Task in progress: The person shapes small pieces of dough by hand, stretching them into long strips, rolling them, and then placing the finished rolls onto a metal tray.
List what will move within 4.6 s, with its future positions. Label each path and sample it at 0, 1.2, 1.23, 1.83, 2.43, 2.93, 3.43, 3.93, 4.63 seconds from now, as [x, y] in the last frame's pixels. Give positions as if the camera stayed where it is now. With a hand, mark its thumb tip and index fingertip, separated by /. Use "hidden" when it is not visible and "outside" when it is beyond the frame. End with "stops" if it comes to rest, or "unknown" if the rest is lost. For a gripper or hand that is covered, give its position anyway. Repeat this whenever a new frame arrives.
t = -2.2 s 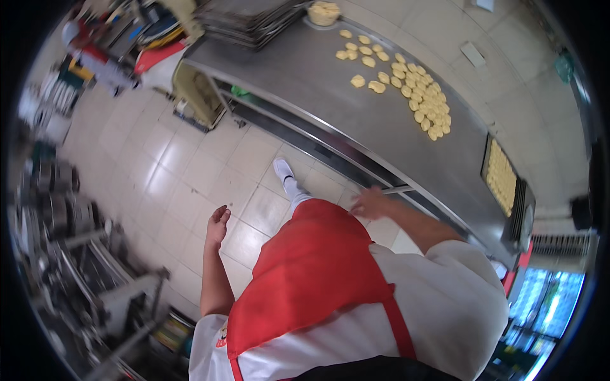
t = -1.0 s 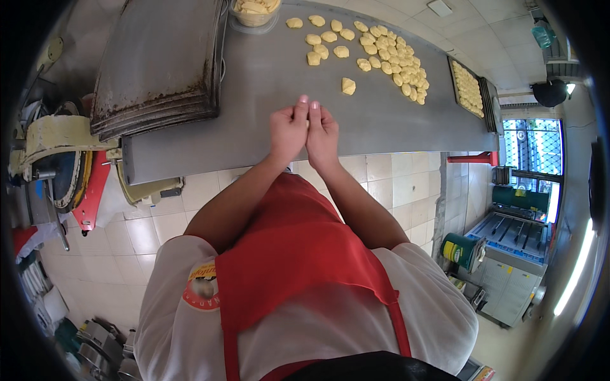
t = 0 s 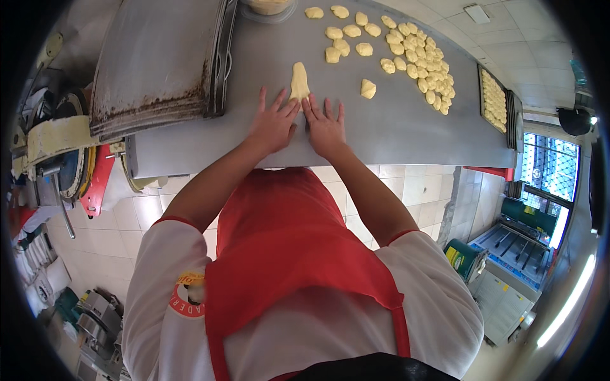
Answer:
left hand: [294, 127]/[299, 103] [291, 108]/[286, 104] [290, 107]/[286, 104] [285, 103]/[283, 99] [292, 114]/[290, 106] [294, 112]/[292, 106] [261, 117]/[257, 111] [149, 145]/[144, 137] [298, 63]/[296, 51]
right hand: [312, 124]/[305, 99] [303, 110]/[303, 104] [302, 109]/[302, 104] [300, 108]/[297, 103] [306, 111]/[298, 103] [311, 112]/[299, 104] [306, 109]/[303, 102] [311, 129]/[312, 109] outside

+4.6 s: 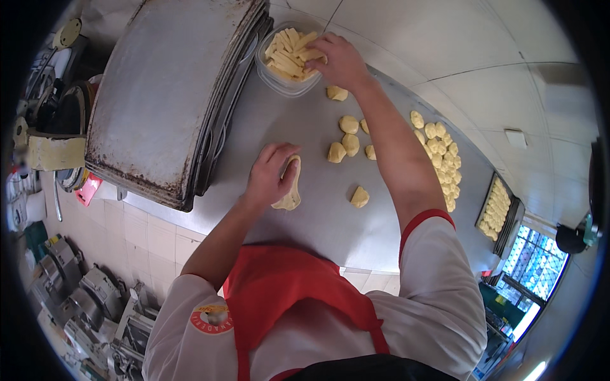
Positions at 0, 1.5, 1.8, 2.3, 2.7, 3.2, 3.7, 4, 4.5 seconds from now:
left hand: [294, 162]/[296, 149] [284, 176]/[293, 159] [282, 184]/[292, 162] [279, 191]/[291, 165] [280, 191]/[291, 167] [277, 194]/[290, 172] [278, 196]/[285, 177] [278, 197]/[283, 179] [274, 202]/[278, 185]
right hand: [309, 62]/[311, 48] [298, 178]/[300, 165] [296, 187]/[296, 173] [295, 195]/[295, 180] [293, 195]/[295, 180] [292, 199]/[292, 185] [288, 199]/[292, 182] [287, 202]/[290, 183] [287, 207]/[293, 188]

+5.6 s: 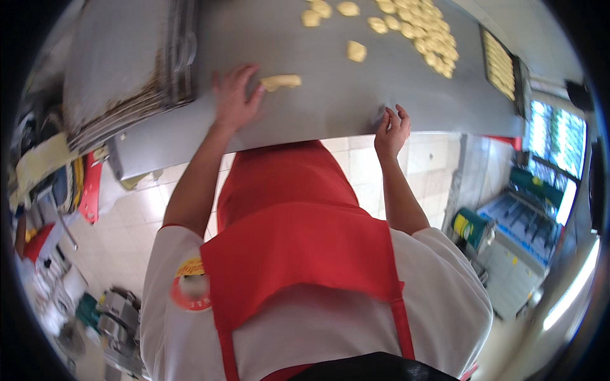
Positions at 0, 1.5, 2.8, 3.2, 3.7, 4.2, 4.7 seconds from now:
yellow dough piece: [280, 83] [280, 91] [78, 101] stops
yellow dough piece: [356, 51] [356, 51] [356, 51] [356, 51] [358, 43] [305, 75] [280, 67]
left hand: [262, 87]/[257, 68] [275, 99]/[269, 76] [103, 229]/[93, 209] [133, 151]/[127, 144] [280, 86]/[280, 83] [293, 39]/[299, 62] [265, 99]/[263, 83]
right hand: [376, 114]/[378, 104] [290, 95]/[287, 75] [95, 100]/[82, 95] [227, 73]/[219, 58] [362, 52]/[358, 41] [316, 38]/[303, 52] [291, 111]/[288, 102]

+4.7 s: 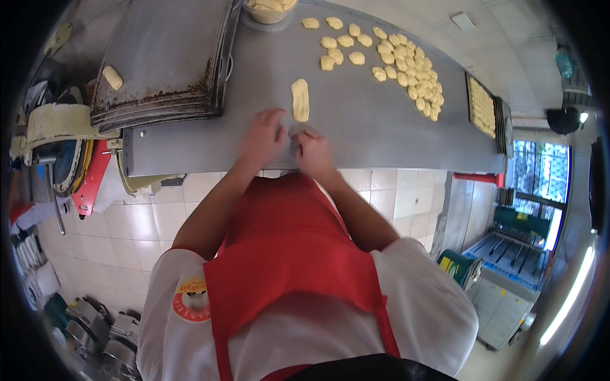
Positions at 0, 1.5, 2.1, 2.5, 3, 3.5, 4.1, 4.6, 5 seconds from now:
yellow dough piece: [300, 100] [298, 112] [301, 121] [299, 117] [302, 123] [297, 121] [298, 123] [298, 132] [298, 131]
left hand: [283, 126]/[284, 112] [293, 96]/[290, 85] [293, 113]/[298, 94] [292, 117]/[299, 93] [291, 123]/[302, 101] [289, 123]/[297, 103] [291, 128]/[294, 107] [290, 134]/[294, 117] [289, 138]/[289, 118]
right hand: [303, 141]/[301, 133] [301, 92]/[301, 82] [304, 114]/[303, 99] [301, 120]/[302, 106] [303, 128]/[302, 113] [300, 128]/[299, 114] [298, 133]/[300, 113] [297, 139]/[300, 119] [298, 140]/[298, 122]

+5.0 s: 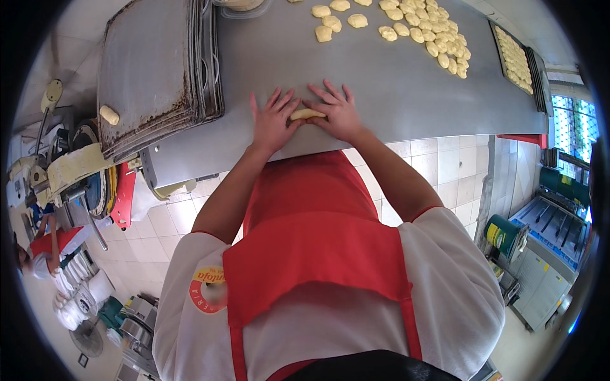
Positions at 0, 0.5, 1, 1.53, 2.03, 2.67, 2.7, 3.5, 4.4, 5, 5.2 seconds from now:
yellow dough piece: [307, 114] [307, 117] [125, 96] [133, 98] stops
yellow dough piece: [323, 33] [323, 33] [323, 33] [323, 33] [326, 32] [350, 112] [349, 118] [312, 137] [308, 88] [305, 99] [305, 99]
left hand: [301, 122]/[297, 101] [292, 128]/[284, 109] [104, 131]/[66, 101] [118, 188]/[108, 153] [284, 132]/[287, 97] [328, 82]/[345, 96] [331, 85]/[347, 101] [276, 109]/[296, 117] [306, 135]/[308, 112] outside outside
right hand: [310, 122]/[307, 104] [321, 122]/[326, 105] [166, 98]/[148, 72] [149, 102]/[148, 75] [331, 50]/[321, 39] [365, 126]/[367, 111] [363, 128]/[365, 114] [323, 97]/[319, 113] [329, 129]/[321, 104] [375, 82]/[371, 63] [382, 70]/[377, 56]

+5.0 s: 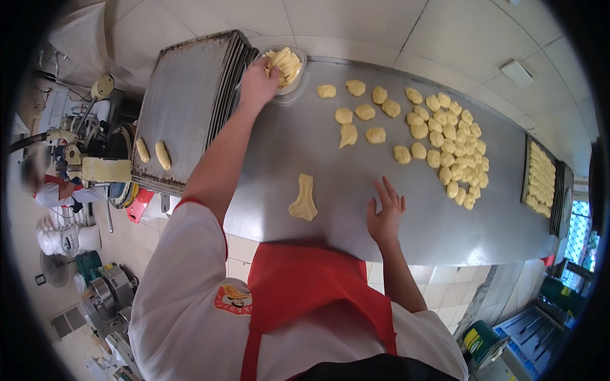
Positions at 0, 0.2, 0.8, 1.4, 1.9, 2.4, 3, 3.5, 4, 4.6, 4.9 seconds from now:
pale cheese stick: hidden hidden [262, 52] [271, 114] stops
pale cheese stick: hidden hidden [335, 140] [307, 175] hidden hidden hidden hidden hidden hidden hidden
left hand: [279, 70]/[271, 63] [284, 63]/[276, 57] [264, 57]/[264, 56] [289, 136]/[280, 118] [306, 191]/[312, 180] [303, 198]/[311, 181] [302, 196]/[310, 175] [304, 203]/[311, 186] [303, 206]/[309, 187] stops
right hand: [371, 203]/[375, 183] [382, 192]/[384, 177] [322, 136]/[324, 121] [311, 181]/[310, 172] [320, 197]/[320, 182] [319, 200]/[318, 186] [314, 203]/[313, 188] [314, 208]/[317, 190] [311, 214]/[315, 192] stops

